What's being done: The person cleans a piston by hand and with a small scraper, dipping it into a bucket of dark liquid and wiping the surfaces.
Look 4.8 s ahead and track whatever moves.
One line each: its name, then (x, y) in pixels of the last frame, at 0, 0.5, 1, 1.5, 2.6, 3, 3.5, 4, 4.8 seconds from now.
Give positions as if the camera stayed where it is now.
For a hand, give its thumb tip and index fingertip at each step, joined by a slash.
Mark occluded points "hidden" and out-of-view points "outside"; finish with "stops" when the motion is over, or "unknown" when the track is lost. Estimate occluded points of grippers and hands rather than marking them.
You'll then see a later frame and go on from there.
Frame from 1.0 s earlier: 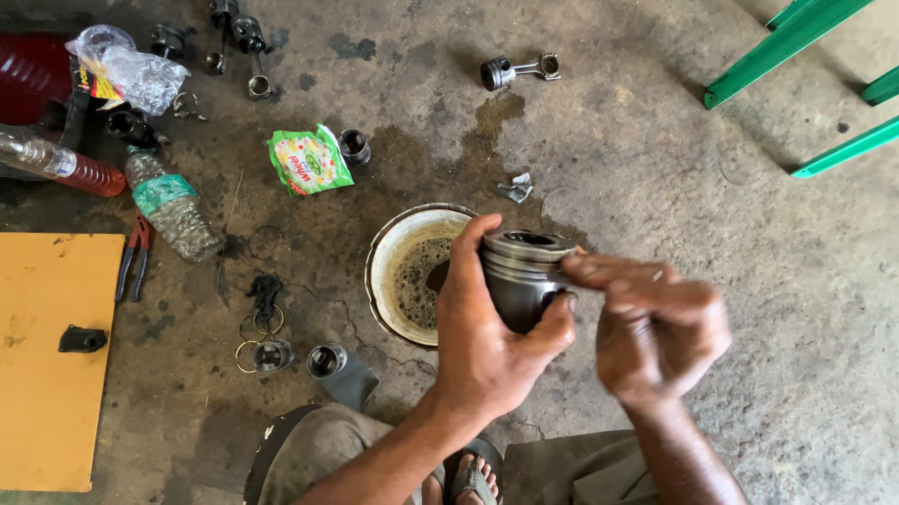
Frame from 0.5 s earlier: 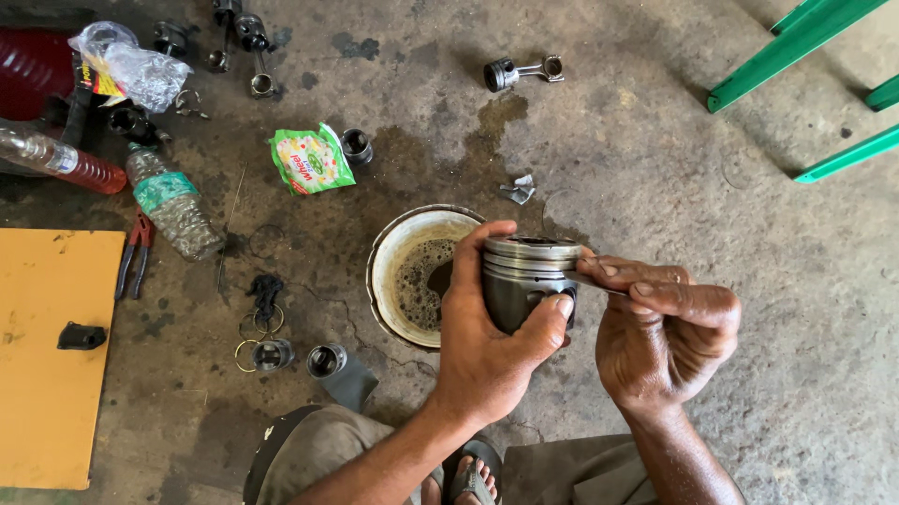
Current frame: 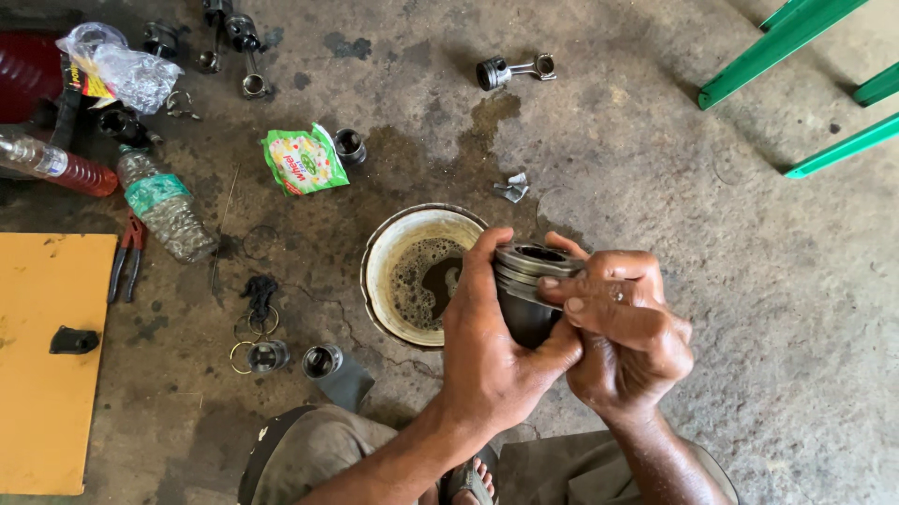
grey metal piston: (534, 288) (523, 281) (529, 280) (540, 262) (533, 267) (539, 268) (536, 271) (542, 266) (525, 243)
thin metal scraper blade: (559, 306) (587, 287) (570, 298) (619, 281) (589, 289) (605, 286) (621, 290) (580, 295) (557, 287)
left hand: (574, 318)/(506, 229) (561, 304)/(501, 224) (563, 305)/(487, 225) (576, 310)/(495, 214) (572, 306)/(509, 215) (578, 316)/(529, 216) (567, 320)/(535, 228) (589, 301)/(496, 219) (559, 275)/(475, 200)
right hand: (589, 298)/(586, 306) (628, 290)/(626, 291) (607, 305)/(617, 304) (654, 286)/(662, 288) (621, 287)/(629, 292) (638, 289)/(647, 292) (656, 300)/(665, 296) (621, 293)/(628, 297) (588, 297)/(598, 298)

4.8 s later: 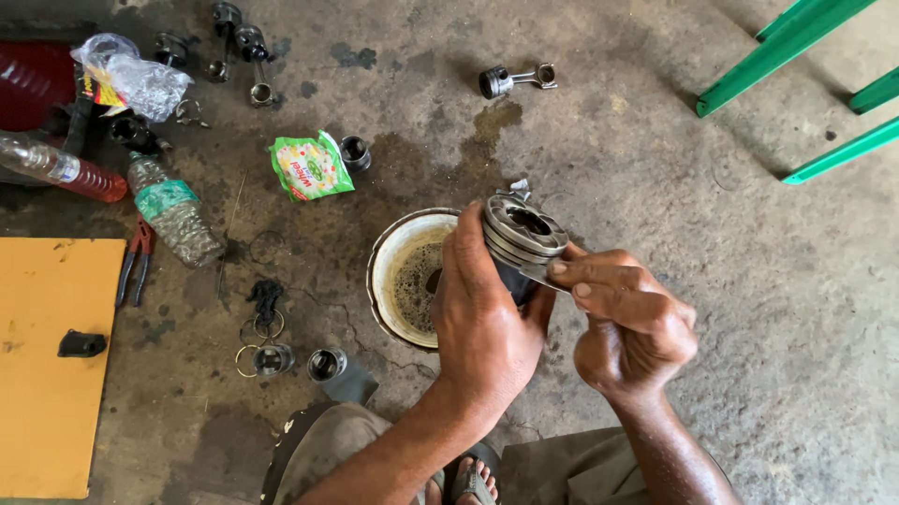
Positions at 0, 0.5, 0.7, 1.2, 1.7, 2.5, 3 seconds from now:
grey metal piston: (523, 245) (539, 246) (539, 246) (522, 234) (455, 275) (457, 192) (482, 210)
thin metal scraper blade: (553, 286) (556, 281) (567, 289) (634, 232) (565, 227) (509, 234) hidden
left hand: (556, 277)/(475, 204) (550, 270)/(485, 214) (574, 270)/(495, 208) (562, 253)/(484, 189) (446, 290)/(441, 285) (464, 210)/(452, 164) (489, 244)/(472, 166)
right hand: (583, 294)/(594, 296) (589, 273)/(581, 286) (595, 287)/(589, 291) (671, 238)/(667, 236) (596, 225)/(593, 219) (532, 230)/(515, 215) (428, 223)/(426, 210)

